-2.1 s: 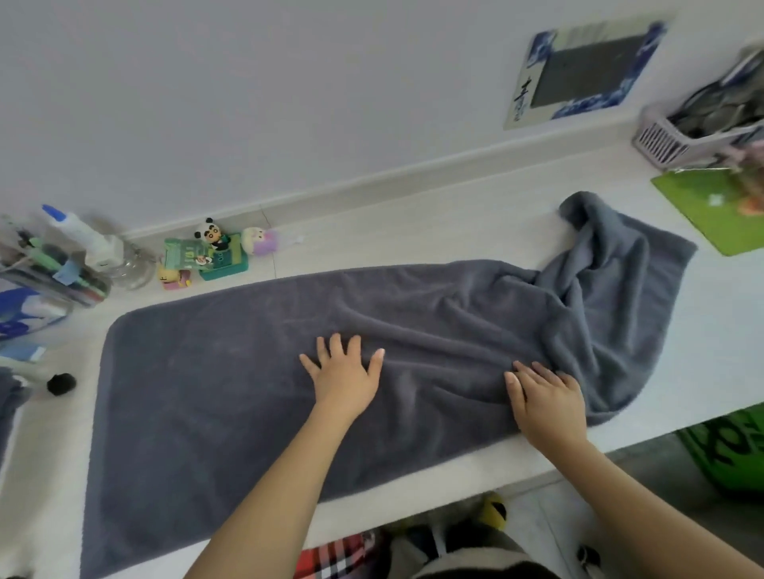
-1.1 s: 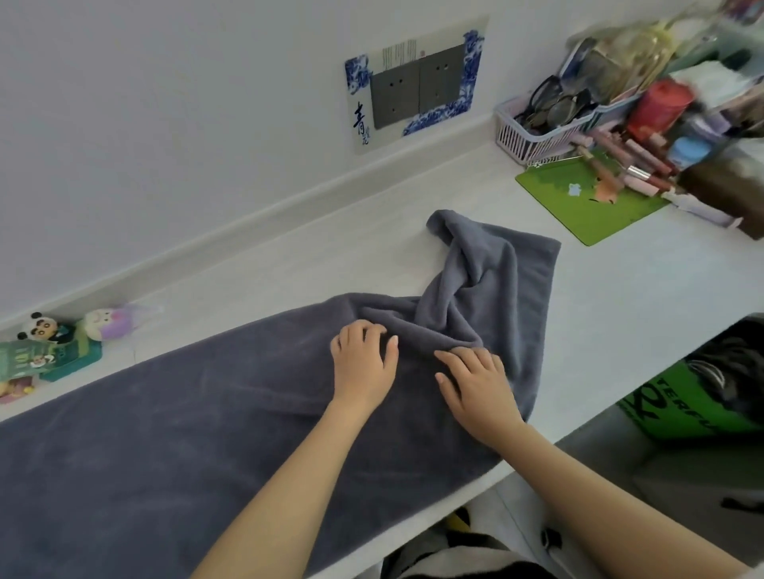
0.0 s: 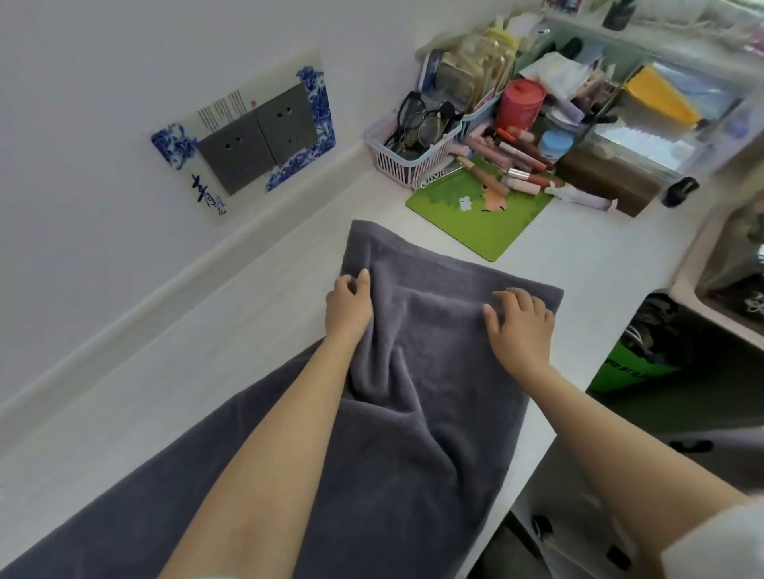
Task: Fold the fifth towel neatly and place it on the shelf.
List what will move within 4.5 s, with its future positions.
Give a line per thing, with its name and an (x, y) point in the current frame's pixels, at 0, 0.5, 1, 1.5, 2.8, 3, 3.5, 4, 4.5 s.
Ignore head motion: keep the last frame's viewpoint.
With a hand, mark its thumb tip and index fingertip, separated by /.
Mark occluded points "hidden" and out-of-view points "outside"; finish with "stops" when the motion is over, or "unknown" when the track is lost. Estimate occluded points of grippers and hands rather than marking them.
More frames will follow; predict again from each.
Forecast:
dark gray towel: (364, 448) (417, 382) (463, 333) (504, 312) outside outside outside outside outside
left hand: (362, 270)/(357, 281) (424, 249)/(417, 230) (487, 202)/(476, 194) (543, 170)/(532, 166) outside outside outside outside outside
right hand: (490, 306)/(498, 297) (507, 285)/(519, 286) (575, 250)/(582, 260) (616, 221)/(611, 233) outside outside outside outside outside

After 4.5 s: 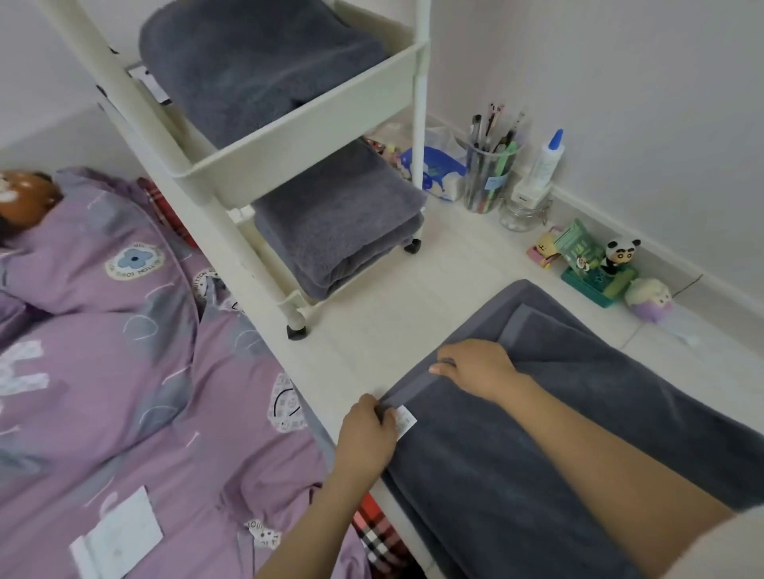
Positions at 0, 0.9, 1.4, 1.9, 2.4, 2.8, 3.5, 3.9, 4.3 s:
dark gray towel: (549, 454) (536, 445) (526, 433) (511, 436) (498, 429) (501, 435) (634, 461) outside hidden
left hand: (387, 405)/(381, 415) (377, 411)/(373, 422) (374, 417)/(370, 425) (375, 414)/(370, 423) (375, 430)/(361, 426) (367, 409)/(362, 419) (511, 288)/(472, 302) outside unknown
right hand: (429, 361)/(454, 371) (515, 323)/(515, 298) (518, 318)/(517, 309) (508, 287)/(514, 287) (500, 284)/(518, 275) (513, 287)/(526, 289) outside unknown

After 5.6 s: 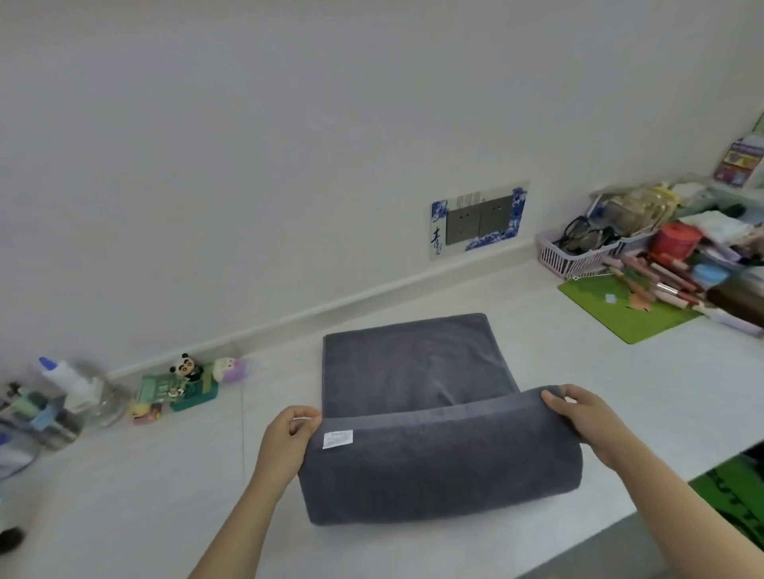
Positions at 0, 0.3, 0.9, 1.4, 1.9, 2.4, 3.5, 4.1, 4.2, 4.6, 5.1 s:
dark gray towel: (430, 424) (425, 417) (426, 414) (428, 410) (426, 412) (426, 412) (413, 427) (414, 418) (417, 416) stops
left hand: (316, 420)/(319, 418) (333, 425)/(341, 434) (323, 438)/(324, 445) (426, 440)/(419, 412) (367, 442)/(362, 426) (373, 512)/(389, 470) (341, 377)/(333, 396) (361, 376)/(350, 369) (387, 395)/(380, 383) (345, 387)/(337, 381) (337, 403)/(320, 412)
right hand: (541, 395)/(542, 406) (507, 400)/(512, 407) (515, 404)/(523, 415) (439, 427)/(438, 414) (489, 414)/(494, 394) (483, 501)/(475, 481) (421, 362)/(430, 362) (436, 369)/(431, 360) (416, 382)/(415, 373) (443, 368)/(450, 353) (393, 378)/(390, 364)

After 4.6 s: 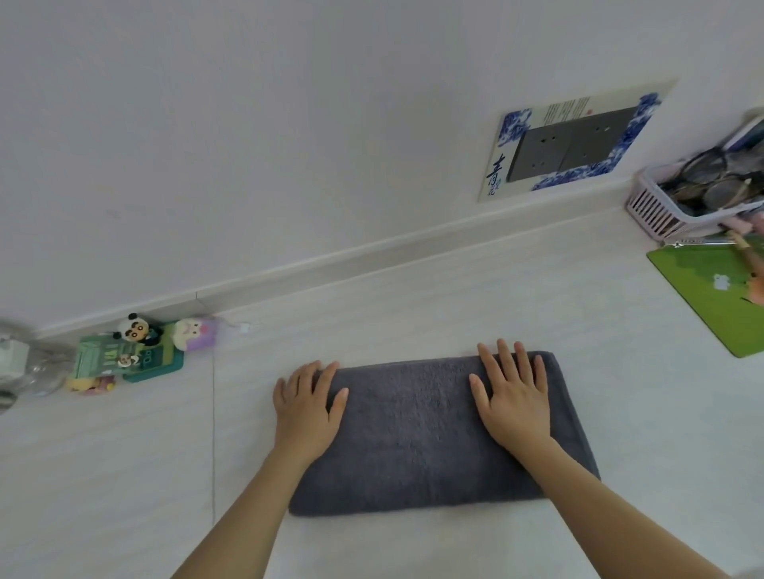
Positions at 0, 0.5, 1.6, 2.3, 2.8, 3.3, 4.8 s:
dark gray towel: (436, 432) (439, 438) (528, 434) (526, 403) (513, 405) (500, 418) hidden
left hand: (342, 387)/(333, 362) (329, 412)/(309, 408) (524, 353)/(498, 366) (572, 365)/(570, 378) (533, 409)/(508, 371) (492, 426)/(428, 391) unknown
right hand: (477, 374)/(486, 342) (408, 392)/(405, 364) (608, 402)/(553, 403) (587, 412)/(576, 410) (581, 416)/(589, 391) (552, 414)/(561, 417) unknown

